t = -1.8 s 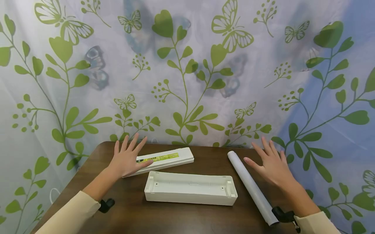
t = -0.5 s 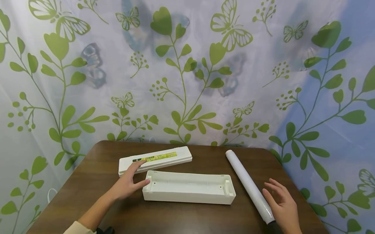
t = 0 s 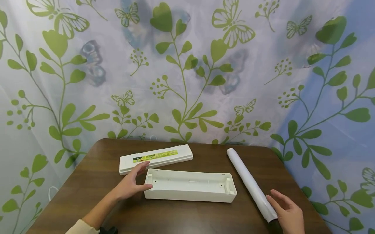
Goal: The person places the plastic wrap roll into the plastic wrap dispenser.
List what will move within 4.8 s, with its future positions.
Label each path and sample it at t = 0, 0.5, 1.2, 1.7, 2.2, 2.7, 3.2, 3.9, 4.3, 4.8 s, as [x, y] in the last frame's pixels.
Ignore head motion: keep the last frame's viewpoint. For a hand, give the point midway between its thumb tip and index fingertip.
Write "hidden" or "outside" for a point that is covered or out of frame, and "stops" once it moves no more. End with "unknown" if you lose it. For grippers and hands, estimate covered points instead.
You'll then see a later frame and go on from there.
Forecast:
right hand: [273, 194] [270, 200] [268, 204] [266, 205] [266, 205] [267, 205] [269, 203] [273, 201] [275, 200] [275, 198]

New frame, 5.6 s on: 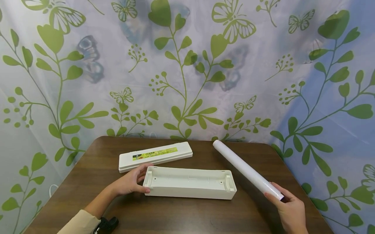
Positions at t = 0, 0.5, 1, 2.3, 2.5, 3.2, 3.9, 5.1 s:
white plastic wrap roll: [247, 169] [241, 166] [236, 164] [221, 159] [217, 159] [204, 165] [197, 168] [190, 174]
right hand: [272, 188] [269, 184] [266, 180] [254, 169] [251, 168] [238, 168] [232, 170] [225, 173]

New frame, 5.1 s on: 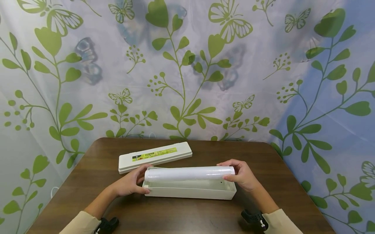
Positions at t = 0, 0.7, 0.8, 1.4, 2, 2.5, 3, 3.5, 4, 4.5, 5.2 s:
white plastic wrap roll: [190, 174] [189, 175] [189, 175] [189, 177] [188, 179] stops
right hand: [224, 173] [223, 174] [224, 175] [224, 176] [223, 179] [223, 182] [222, 183] [221, 184] [221, 182] [222, 179] [225, 174]

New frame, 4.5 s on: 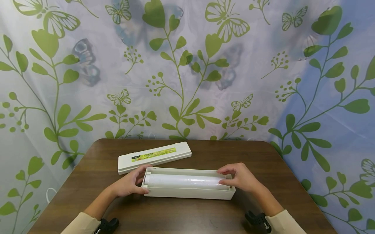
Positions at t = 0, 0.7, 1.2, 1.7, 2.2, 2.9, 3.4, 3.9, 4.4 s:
left hand: [152, 179] [152, 178] [151, 178] [142, 172] [128, 161] [118, 158] [123, 157] [124, 159] [127, 162]
right hand: [221, 178] [224, 173] [227, 175] [228, 176] [230, 179] stops

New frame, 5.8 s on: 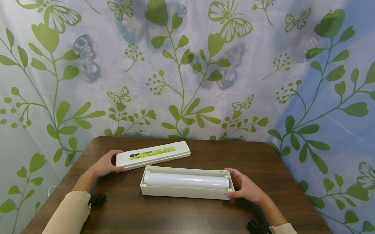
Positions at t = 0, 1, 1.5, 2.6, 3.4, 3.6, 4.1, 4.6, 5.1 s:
white dispenser lid with yellow-green label: [154, 155] [155, 154] [154, 154] [154, 153] [152, 152] [152, 151] [152, 149] [155, 151] [161, 152]
right hand: [229, 182] [229, 182] [229, 182] [229, 181] [229, 181] [229, 181] [229, 181] [229, 174] [225, 168]

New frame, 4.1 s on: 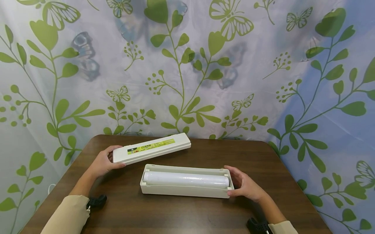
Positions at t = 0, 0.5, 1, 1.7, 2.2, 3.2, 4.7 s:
white dispenser lid with yellow-green label: [152, 148] [155, 149] [161, 151] [172, 161] [178, 166] [185, 167] [188, 171]
left hand: [125, 156] [127, 156] [131, 157] [139, 162] [145, 165] [152, 168] [155, 168]
right hand: [229, 180] [228, 173] [225, 167] [224, 164] [223, 167] [227, 169] [228, 173]

